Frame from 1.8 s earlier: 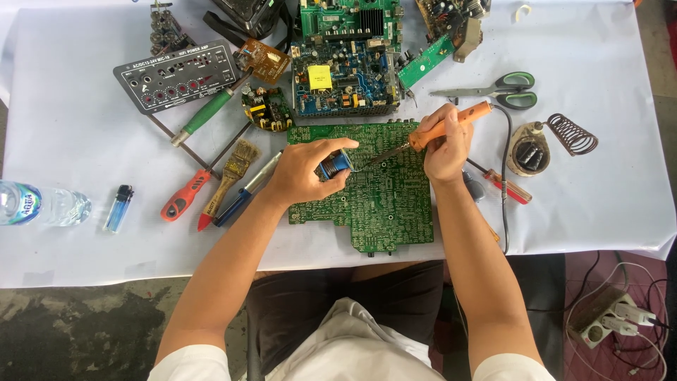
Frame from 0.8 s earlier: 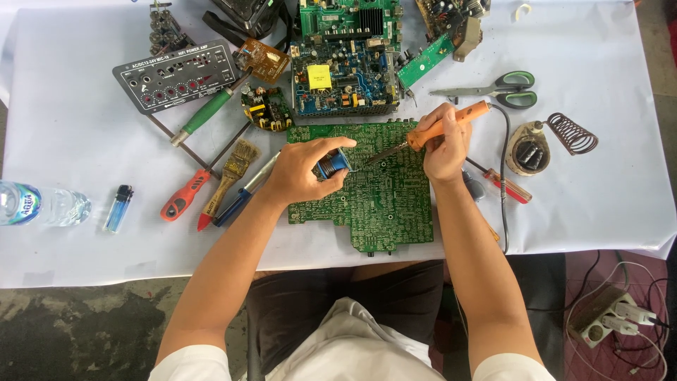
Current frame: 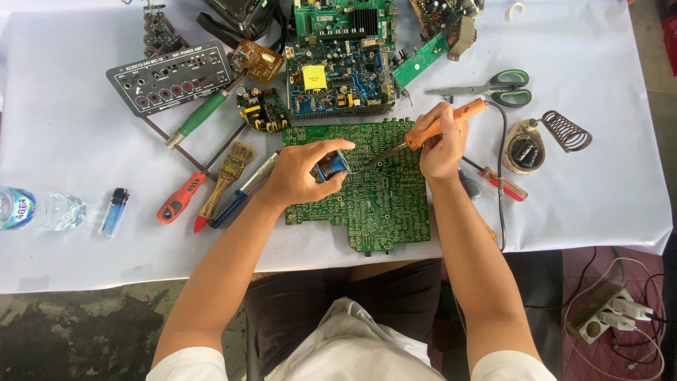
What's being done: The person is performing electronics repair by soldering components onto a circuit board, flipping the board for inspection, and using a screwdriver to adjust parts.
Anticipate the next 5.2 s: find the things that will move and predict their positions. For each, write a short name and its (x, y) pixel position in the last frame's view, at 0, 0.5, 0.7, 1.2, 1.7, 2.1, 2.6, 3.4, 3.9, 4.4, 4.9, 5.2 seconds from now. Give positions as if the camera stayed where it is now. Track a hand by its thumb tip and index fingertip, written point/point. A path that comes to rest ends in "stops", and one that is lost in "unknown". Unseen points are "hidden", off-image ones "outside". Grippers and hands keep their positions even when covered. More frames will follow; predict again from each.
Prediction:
orange soldering iron: (429, 130) (431, 131) (435, 129) (438, 128) (437, 127) (435, 129) (435, 128) (408, 133) (391, 137) (385, 142) stops
blue and yellow solder spool: (330, 165) (329, 161) (310, 139) (260, 136) (262, 137) (260, 138) (264, 142) (294, 174) stops
left hand: (343, 172)/(351, 144) (340, 170)/(347, 141) (322, 146)/(319, 117) (274, 144)/(272, 111) (276, 147)/(275, 122) (278, 144)/(271, 125) (283, 154)/(265, 136) (304, 183)/(309, 168) (303, 181)/(303, 171) stops
right hand: (450, 109)/(421, 129) (452, 111)/(422, 129) (458, 110)/(426, 128) (460, 110)/(428, 127) (459, 110)/(428, 126) (458, 111)/(428, 126) (459, 111)/(429, 126) (423, 116)/(395, 133) (402, 122)/(381, 137) (392, 130)/(373, 140) stops

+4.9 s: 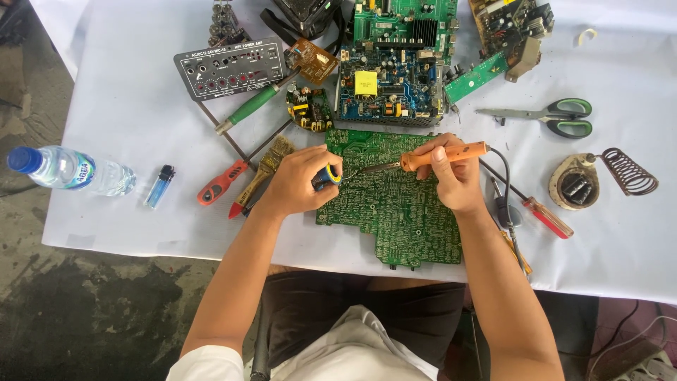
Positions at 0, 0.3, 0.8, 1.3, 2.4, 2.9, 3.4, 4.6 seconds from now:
orange soldering iron: (427, 158) (428, 158) (427, 158) (430, 159) (425, 163) (418, 167) stops
right hand: (437, 147)/(415, 153) (439, 148)/(417, 153) (438, 148)/(415, 152) (441, 148)/(416, 154) (435, 154)/(415, 158) (427, 161)/(406, 162) stops

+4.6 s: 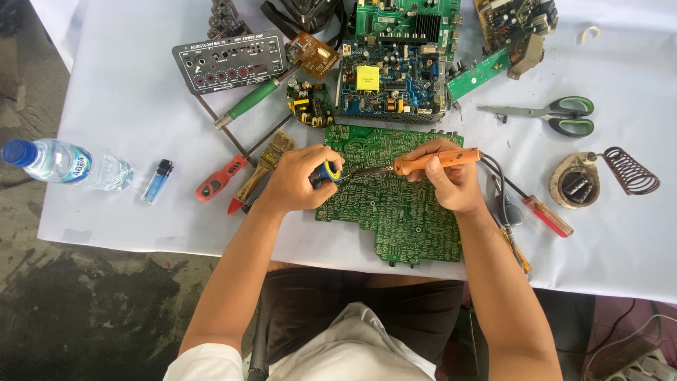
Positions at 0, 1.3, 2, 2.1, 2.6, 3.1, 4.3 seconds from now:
orange soldering iron: (420, 163) (425, 160) (436, 158) (450, 154) outside outside (658, 220)
blue and yellow solder spool: (325, 173) (302, 139) (302, 137) (302, 138) stops
left hand: (328, 181)/(339, 170) (316, 138)/(310, 119) (322, 143)/(314, 119) (322, 146)/(313, 117) (327, 151)/(320, 129) (353, 222)/(338, 191) (374, 232)/(348, 191)
right hand: (429, 158)/(408, 158) (437, 154)/(414, 154) (454, 150)/(425, 149) (472, 146)/(439, 145) outside outside (388, 251)/(423, 218)

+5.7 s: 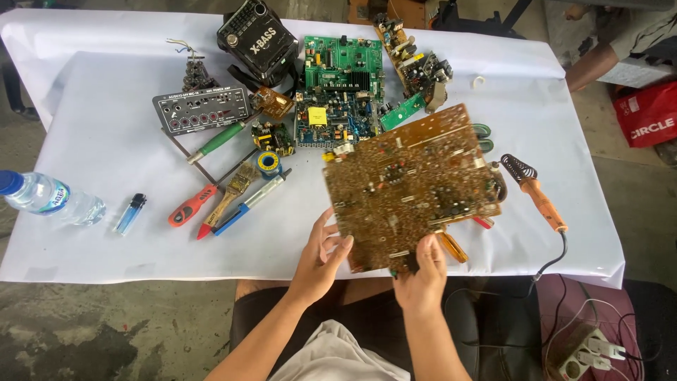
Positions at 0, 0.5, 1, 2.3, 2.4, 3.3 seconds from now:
large green and brown circuit board: (408, 190) (372, 195) (370, 196) (349, 221) stops
left hand: (350, 239)/(330, 212) (323, 243)/(316, 218) (320, 244)/(308, 217) (299, 241)/(282, 225) (304, 239)/(284, 226) (315, 236)/(287, 220)
right hand: (428, 242)/(418, 238) (396, 250)/(383, 243) (386, 247)/(385, 249) (403, 237)/(417, 222) (396, 236)/(417, 219) (382, 249)/(412, 221)

